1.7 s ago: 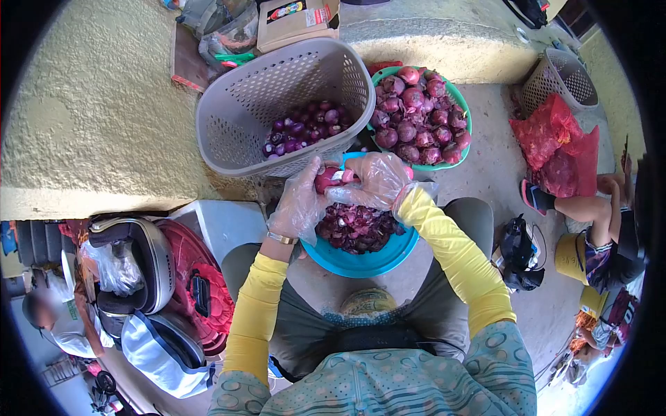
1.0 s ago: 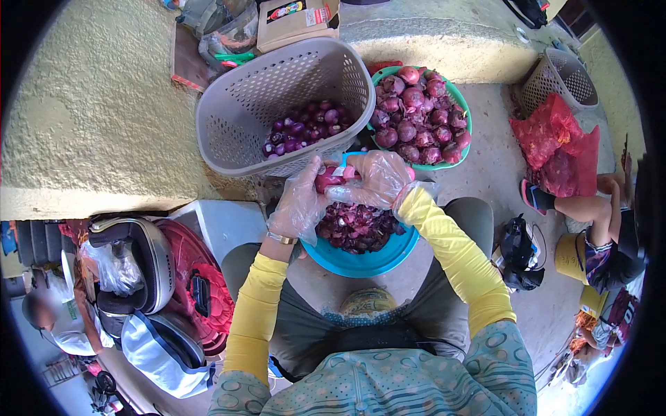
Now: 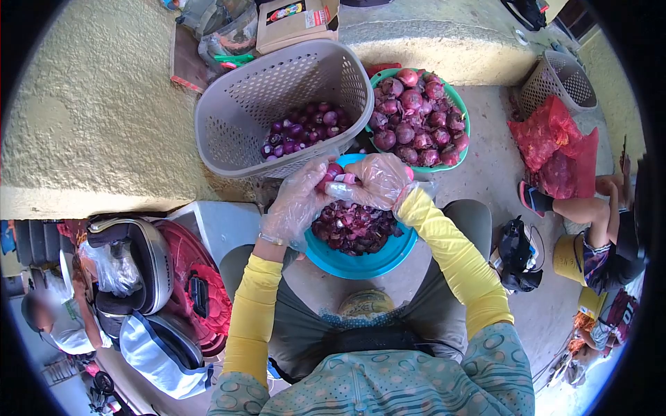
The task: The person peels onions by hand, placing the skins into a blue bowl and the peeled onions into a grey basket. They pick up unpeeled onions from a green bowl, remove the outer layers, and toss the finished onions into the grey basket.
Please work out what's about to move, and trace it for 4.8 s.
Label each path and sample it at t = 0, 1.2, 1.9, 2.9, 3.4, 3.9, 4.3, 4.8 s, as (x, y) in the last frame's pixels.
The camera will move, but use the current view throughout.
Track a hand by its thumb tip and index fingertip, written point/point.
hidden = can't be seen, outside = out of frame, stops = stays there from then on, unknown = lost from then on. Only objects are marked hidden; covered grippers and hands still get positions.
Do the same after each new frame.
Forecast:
small pink-handled knife: (352, 179) (349, 173) (350, 172) (345, 191) (347, 189) (348, 171) stops
left hand: (317, 160)/(336, 161) (332, 178)/(331, 171) (312, 158)/(337, 165) (317, 164)/(328, 163) (323, 167)/(323, 163) (329, 173)/(333, 165) stops
right hand: (333, 191)/(355, 185) (332, 198)/(351, 175) (332, 196)/(348, 174) (331, 209)/(345, 192) (336, 218)/(352, 191) (330, 195)/(352, 178) (328, 193)/(350, 179) (330, 190)/(346, 180)

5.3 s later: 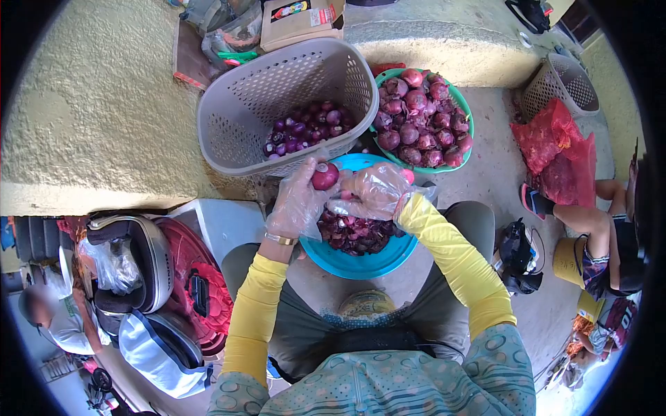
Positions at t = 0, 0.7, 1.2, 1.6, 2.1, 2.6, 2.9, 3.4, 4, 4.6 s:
small pink-handled knife: (348, 194) (351, 185) (354, 171) (354, 174) (353, 181) (350, 191) (352, 177) (353, 173) (351, 183) (347, 184)
left hand: (321, 164)/(330, 164) (305, 153)/(323, 153) (321, 159)/(344, 162) (334, 174)/(341, 167) (332, 169)/(339, 167) (317, 159)/(333, 160) (309, 154)/(332, 158) (320, 157)/(347, 163) (315, 161)/(338, 167) (298, 153)/(312, 154)
right hand: (334, 209)/(352, 198) (342, 219)/(360, 190) (339, 199)/(360, 175) (336, 197)/(359, 181) (334, 195)/(360, 188) (334, 205)/(353, 194) (336, 204)/(353, 181) (339, 197)/(356, 173) (337, 198)/(355, 184) (336, 206)/(353, 192)

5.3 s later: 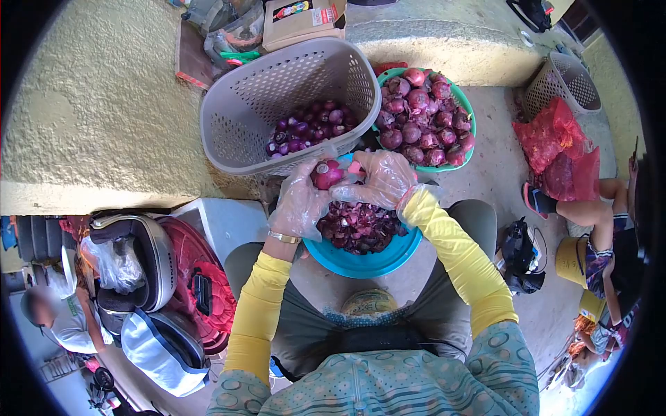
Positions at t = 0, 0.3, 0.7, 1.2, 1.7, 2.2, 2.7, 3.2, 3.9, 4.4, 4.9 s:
small pink-handled knife: (355, 167) (353, 170) (352, 173) (351, 188) (355, 167) (354, 169) (352, 171) stops
left hand: (315, 158)/(331, 153) (335, 174)/(339, 160) (333, 171)/(336, 162) (318, 158)/(334, 160) (315, 154)/(333, 151) (318, 157)/(338, 152) (334, 167)/(339, 155) (321, 159)/(335, 148) (309, 153)/(338, 160) (333, 169)/(339, 171) (318, 157)/(341, 168)
right hand: (337, 196)/(360, 172) (336, 194)/(359, 173) (337, 189)/(354, 177) (340, 200)/(354, 187) (337, 190)/(359, 172) (336, 190)/(360, 175) (335, 186)/(359, 178) (340, 179)/(355, 179) (337, 203)/(359, 179) (338, 203)/(330, 164) (337, 201)/(356, 177)

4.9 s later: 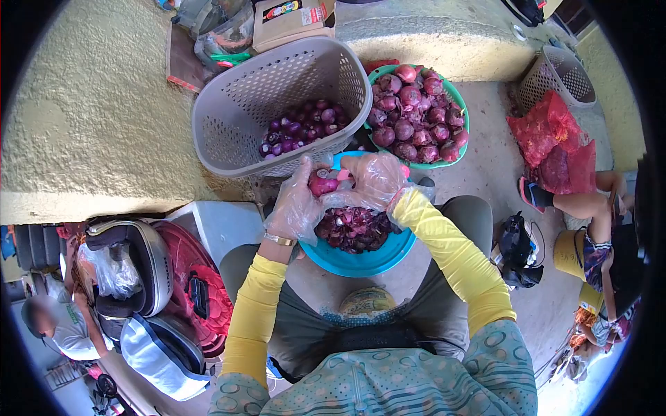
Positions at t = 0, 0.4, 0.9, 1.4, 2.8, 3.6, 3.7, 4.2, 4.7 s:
red onion: (324, 182) (323, 183) (322, 182) (323, 176) (323, 178) (321, 180) (314, 176) (306, 172) (319, 180)
small pink-handled knife: (344, 175) (344, 178) (342, 185) (343, 187) (346, 172) (343, 191) (342, 200) (342, 193) (343, 174)
left hand: (309, 157)/(333, 167) (318, 166)/(331, 169) (318, 170)/(322, 167) (311, 158)/(330, 161) (323, 168)/(327, 162) (317, 162)/(330, 165) (298, 156)/(319, 158) (287, 152)/(312, 154) (299, 156)/(329, 166)
right hand: (330, 200)/(348, 176) (330, 203)/(347, 179) (328, 202)/(347, 186) (332, 201)/(348, 189) (328, 192)/(341, 168) (331, 203)/(342, 187) (329, 212)/(346, 198) (332, 215)/(350, 194) (327, 199)/(349, 176)

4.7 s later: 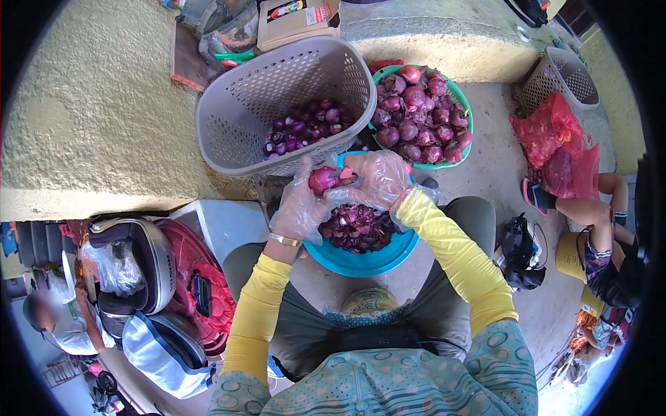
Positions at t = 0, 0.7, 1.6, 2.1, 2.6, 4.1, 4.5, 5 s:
small pink-handled knife: (348, 174) (348, 177) (349, 174) (348, 181) (349, 175) (348, 177) (346, 192) (349, 187)
left hand: (304, 155)/(333, 166) (313, 156)/(339, 166) (309, 152)/(337, 164) (319, 159)/(339, 170) (323, 166)/(336, 172) (306, 155)/(332, 168) (302, 151)/(331, 159) (306, 154)/(326, 154)
right hand: (332, 199)/(353, 176) (331, 199)/(353, 177) (334, 198)/(353, 174) (335, 200)/(353, 180) (335, 198)/(353, 175) (333, 193)/(356, 179) (335, 208)/(343, 187) (341, 212)/(345, 184)

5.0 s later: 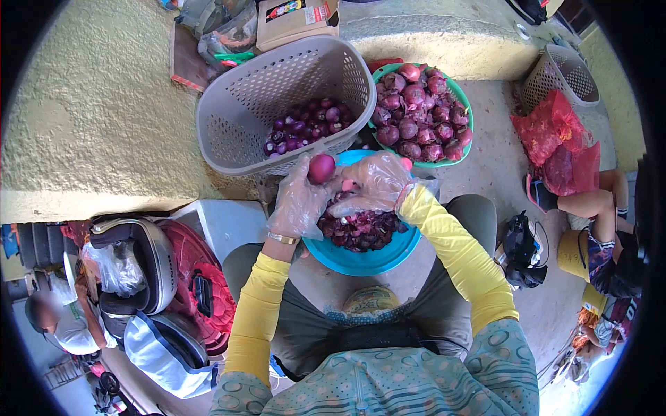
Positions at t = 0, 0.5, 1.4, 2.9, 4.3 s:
red onion: (322, 168) (329, 173) (330, 177) (326, 185) (321, 176)
small pink-handled knife: (349, 185) (349, 167) (349, 182) (345, 181) (344, 177)
left hand: (305, 153)/(326, 153) (313, 155)/(335, 158) (321, 157)/(336, 161) (317, 157)/(339, 169) (329, 168)/(324, 159)
right hand: (341, 211)/(345, 182) (332, 194)/(354, 170) (334, 197)/(356, 189) (332, 199)/(330, 172) (332, 208)/(341, 173)

